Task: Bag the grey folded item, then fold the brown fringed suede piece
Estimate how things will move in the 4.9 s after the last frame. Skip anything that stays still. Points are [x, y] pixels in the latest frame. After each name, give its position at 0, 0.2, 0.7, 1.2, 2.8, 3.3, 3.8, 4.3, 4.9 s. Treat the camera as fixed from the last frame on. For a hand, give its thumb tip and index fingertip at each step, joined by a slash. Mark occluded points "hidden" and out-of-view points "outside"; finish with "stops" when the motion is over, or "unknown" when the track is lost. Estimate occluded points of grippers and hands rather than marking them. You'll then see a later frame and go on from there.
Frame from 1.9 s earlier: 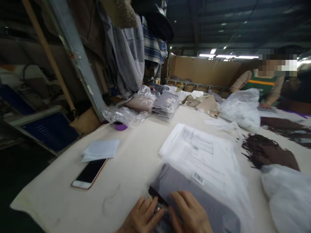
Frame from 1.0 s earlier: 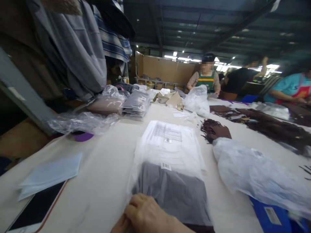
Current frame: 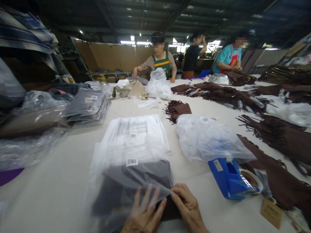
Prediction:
grey folded item: [136, 193] [136, 191] [135, 180] [132, 172] [135, 173] [136, 172] [134, 175] [131, 172] [135, 168]
clear poly bag with barcode: [130, 178] [132, 180] [132, 175] [131, 166] [140, 164] [145, 164] [139, 165] [140, 162] [143, 159]
left hand: [159, 212]/[165, 200] [156, 206]/[162, 195] [154, 193]/[160, 184] [145, 187]/[154, 177] [167, 190]/[171, 187] [174, 179]/[169, 168] [92, 209]/[96, 203] [106, 198]/[105, 197] [98, 188]/[93, 175]
right hand: [172, 193]/[170, 198] [177, 194]/[174, 197] [171, 204]/[167, 204] [177, 194]/[174, 183] [177, 184]/[173, 173] unknown

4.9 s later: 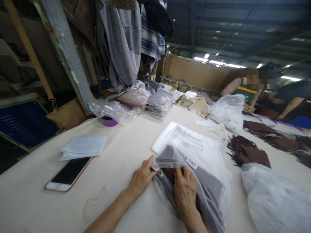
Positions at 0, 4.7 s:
grey folded item: [190, 183] [199, 173]
clear poly bag with barcode: [192, 178] [196, 186]
left hand: [153, 172]/[153, 159] [157, 180]/[152, 166]
right hand: [179, 173]/[177, 165] [218, 218]/[215, 202]

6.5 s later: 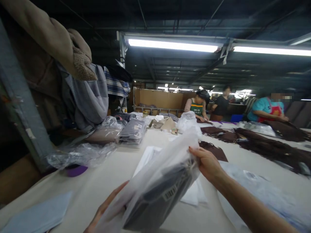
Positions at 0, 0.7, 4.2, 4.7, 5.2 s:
grey folded item: [158, 197] [182, 218] [177, 213] stops
clear poly bag with barcode: [153, 188] [186, 205] [181, 214] stops
left hand: [119, 208]/[129, 187] [149, 186]/[148, 185] unknown
right hand: [191, 148]/[191, 148] [258, 201]/[251, 196] unknown

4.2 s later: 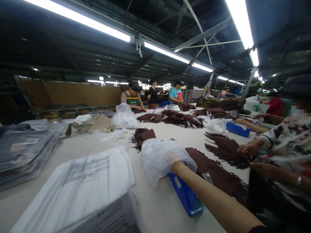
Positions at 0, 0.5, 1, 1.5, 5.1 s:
small white tissue sheet: hidden hidden hidden [168, 202] outside

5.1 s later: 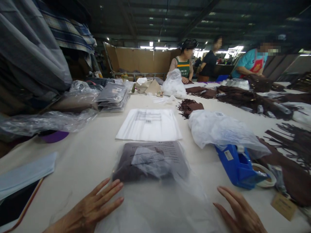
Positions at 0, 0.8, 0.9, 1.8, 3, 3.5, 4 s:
clear poly bag with barcode: [153, 181] [152, 174] [152, 173] [150, 167] hidden hidden [151, 168]
strip of clear tape: hidden hidden hidden hidden [255, 158] [257, 180] hidden
left hand: [97, 207]/[122, 200] [107, 187]/[107, 194] [108, 182]/[107, 192] [114, 166]/[113, 159] unknown
right hand: [219, 207]/[217, 191] [189, 188]/[187, 191] [188, 185]/[187, 189] [183, 167]/[185, 175] [256, 159]/[254, 169] [264, 187]/[256, 191] unknown

